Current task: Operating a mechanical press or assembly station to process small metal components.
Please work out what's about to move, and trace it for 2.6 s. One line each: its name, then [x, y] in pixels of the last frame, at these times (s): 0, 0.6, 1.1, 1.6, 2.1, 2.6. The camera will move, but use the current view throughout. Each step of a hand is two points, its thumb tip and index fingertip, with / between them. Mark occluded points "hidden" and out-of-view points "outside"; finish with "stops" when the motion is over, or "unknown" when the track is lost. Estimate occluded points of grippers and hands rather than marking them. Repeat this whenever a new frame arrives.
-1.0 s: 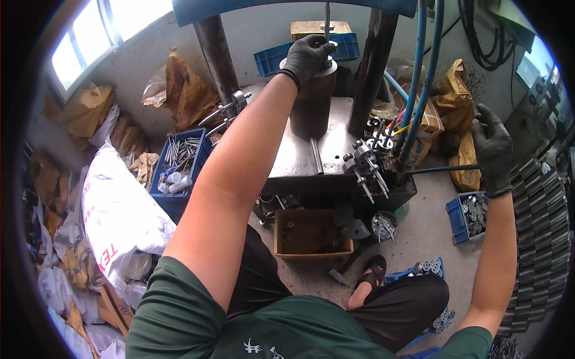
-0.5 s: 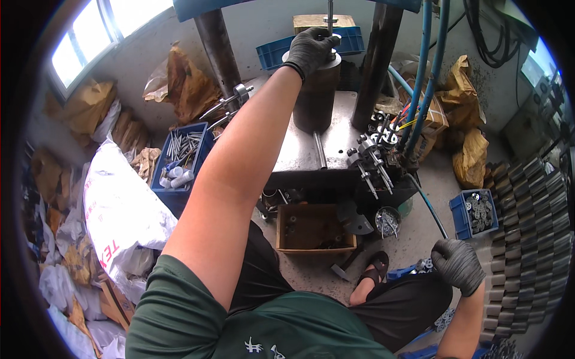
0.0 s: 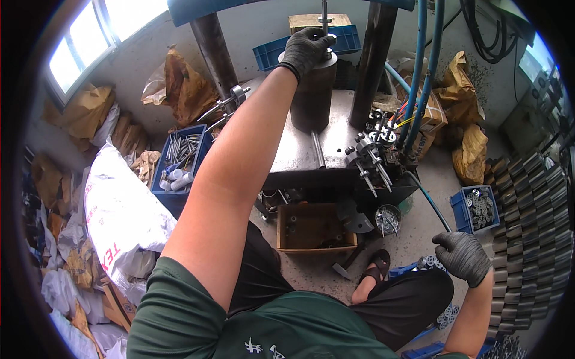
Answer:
metal shaft with round flange: [325, 33] [323, 33] [325, 34] [327, 34] [318, 33] [344, 182]
long blue press lever: [431, 203] [431, 201] [431, 199] [447, 157] [444, 145] [442, 180]
left hand: [336, 40]/[327, 37] [334, 41]/[326, 36] [336, 40]/[327, 38] [336, 39]/[329, 38] [328, 46]/[319, 32] [350, 194]/[351, 175]
right hand: [442, 246]/[441, 237] [442, 246]/[440, 237] [444, 241]/[441, 232] [482, 96]/[481, 89] [468, 82]/[470, 81] [478, 149]/[480, 142]

